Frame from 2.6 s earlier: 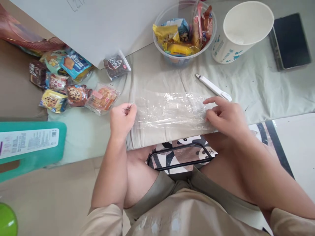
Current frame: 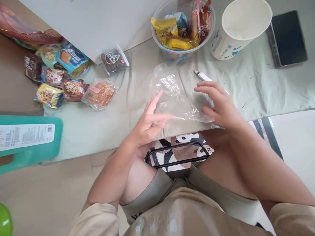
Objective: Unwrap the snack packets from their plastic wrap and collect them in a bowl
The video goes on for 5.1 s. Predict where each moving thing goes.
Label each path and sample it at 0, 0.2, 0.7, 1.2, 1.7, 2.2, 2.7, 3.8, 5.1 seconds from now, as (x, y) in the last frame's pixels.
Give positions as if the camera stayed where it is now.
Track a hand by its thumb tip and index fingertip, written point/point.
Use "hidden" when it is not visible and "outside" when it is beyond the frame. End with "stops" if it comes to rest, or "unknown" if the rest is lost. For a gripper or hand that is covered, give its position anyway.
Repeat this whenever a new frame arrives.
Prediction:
clear plastic wrap: (176, 97) (173, 98) (176, 93) (173, 102) (172, 98) (172, 101) (172, 104) (171, 104) (169, 86)
left hand: (165, 120)/(175, 119) (159, 116)/(171, 118) (162, 106)/(163, 107) (156, 109)/(152, 90) (173, 123)/(175, 110) (161, 114)/(168, 113) (162, 115)/(166, 111) (156, 103)/(154, 104) (154, 99)/(162, 98)
right hand: (200, 106)/(191, 94) (184, 118)/(181, 112) (187, 98)/(186, 103) (192, 101)/(190, 86) (181, 111)/(174, 99) (178, 118)/(176, 102) (184, 111)/(182, 112) (184, 91)/(184, 88) (202, 80)/(195, 79)

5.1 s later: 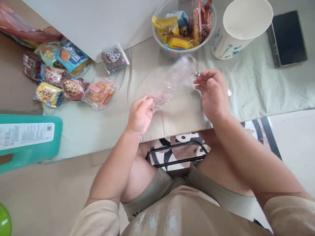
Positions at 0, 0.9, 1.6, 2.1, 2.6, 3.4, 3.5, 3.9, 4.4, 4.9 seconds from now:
clear plastic wrap: (170, 85) (180, 112) (184, 102) (229, 15) (232, 34) (244, 27) (238, 25) stops
clear plastic wrap: (100, 92) (100, 92) (100, 92) (100, 92) (100, 92) (100, 92) (100, 92) (100, 92) (105, 92) (138, 86)
orange snack packet: (103, 90) (103, 90) (103, 90) (103, 90) (103, 90) (103, 90) (103, 90) (103, 90) (104, 91) (138, 88)
left hand: (154, 98)/(163, 97) (173, 103)/(174, 102) (180, 107)/(181, 96) (210, 28)/(228, 2) (224, 26)/(233, 33) (226, 35)/(249, 23) unknown
right hand: (203, 79)/(196, 78) (183, 100)/(181, 105) (187, 107)/(191, 90) (244, 59)/(249, 53) (288, 57)/(281, 62) (272, 57)/(266, 63) (277, 56)/(270, 63) (240, 73)/(242, 76) (170, 104)/(171, 104) (197, 94)/(196, 92)

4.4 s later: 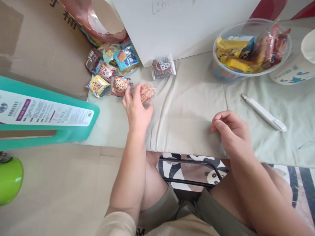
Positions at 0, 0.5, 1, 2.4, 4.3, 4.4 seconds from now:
clear plastic wrap: (146, 93) (189, 97) (207, 96) (203, 91) (218, 112) (217, 113)
white utility knife: (264, 113) (264, 113) (253, 109) (235, 130) (292, 115) (292, 115)
orange snack packet: (147, 92) (188, 99) (206, 98) (203, 91) (223, 110) (223, 110)
left hand: (148, 105)/(143, 86) (180, 100)/(183, 98) (213, 103)/(198, 94) (205, 94)/(180, 78) (193, 95)/(187, 101) (191, 97)/(188, 102)
right hand: (213, 122)/(214, 122) (248, 119)/(248, 116) (251, 112)/(249, 108) (224, 133)/(224, 144) (254, 117)/(265, 106) (255, 115)/(259, 111)

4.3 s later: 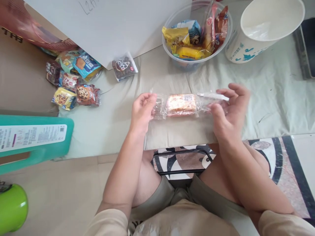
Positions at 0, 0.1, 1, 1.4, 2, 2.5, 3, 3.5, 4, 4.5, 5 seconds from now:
clear plastic wrap: (181, 105) (181, 105) (176, 105) (173, 99) (164, 95) (162, 99) (170, 111) (169, 127) (169, 122) (170, 119) (174, 113)
orange snack packet: (181, 102) (182, 103) (172, 104) (171, 108) (168, 101) (168, 101) (168, 101) (163, 96) (168, 93) (169, 85) (201, 32)
pink snack packet: (181, 113) (181, 113) (173, 114) (172, 117) (171, 112) (171, 112) (171, 112) (168, 110) (171, 102) (180, 92) (239, 18)
left hand: (154, 93)/(151, 99) (154, 94)/(152, 101) (146, 89)/(143, 94) (138, 77)/(132, 90) (135, 76)/(128, 84) (140, 93)/(133, 95) (153, 137)/(148, 141) (163, 105)/(161, 90) (141, 116)/(147, 113) (162, 104)/(163, 103) (167, 105)/(169, 98)
right hand: (211, 104)/(219, 91) (212, 102)/(215, 97) (213, 99)/(210, 98) (212, 67)/(215, 75) (194, 90)/(189, 80) (191, 110)/(185, 100) (193, 133)/(197, 132) (169, 111)/(158, 98) (171, 103)/(165, 90) (182, 84)/(177, 88) (245, 3)/(236, 42)

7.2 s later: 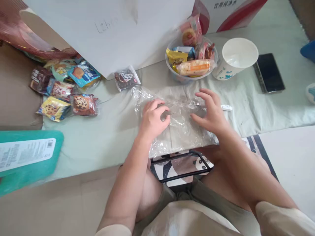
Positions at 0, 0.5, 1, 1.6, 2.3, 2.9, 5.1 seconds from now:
clear plastic wrap: (178, 123) (176, 122) (166, 122) (171, 121) (180, 125) (175, 113) (181, 113)
left hand: (165, 115)/(168, 113) (172, 127)/(172, 115) (152, 108)/(134, 92) (152, 101)/(140, 87) (153, 98)/(136, 98) (150, 110)/(140, 106) (152, 119)/(149, 111)
right hand: (193, 114)/(192, 99) (201, 111)/(199, 112) (190, 128)/(189, 131) (192, 119)/(192, 122) (205, 115)/(204, 114) (200, 106)/(203, 106) (213, 102)/(213, 100)

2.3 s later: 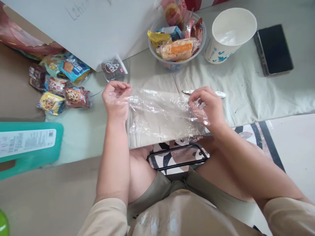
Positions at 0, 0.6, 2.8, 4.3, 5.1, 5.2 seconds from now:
clear plastic wrap: (165, 115) (161, 103) (167, 103) (175, 104) (159, 102) (159, 102)
left hand: (133, 87)/(121, 89) (135, 100)/(126, 97) (137, 109)/(135, 102) (141, 104)/(141, 102) (132, 97)/(127, 100) (133, 100)/(129, 102)
right hand: (192, 103)/(190, 103) (187, 94)/(191, 94) (202, 89)/(201, 87) unknown

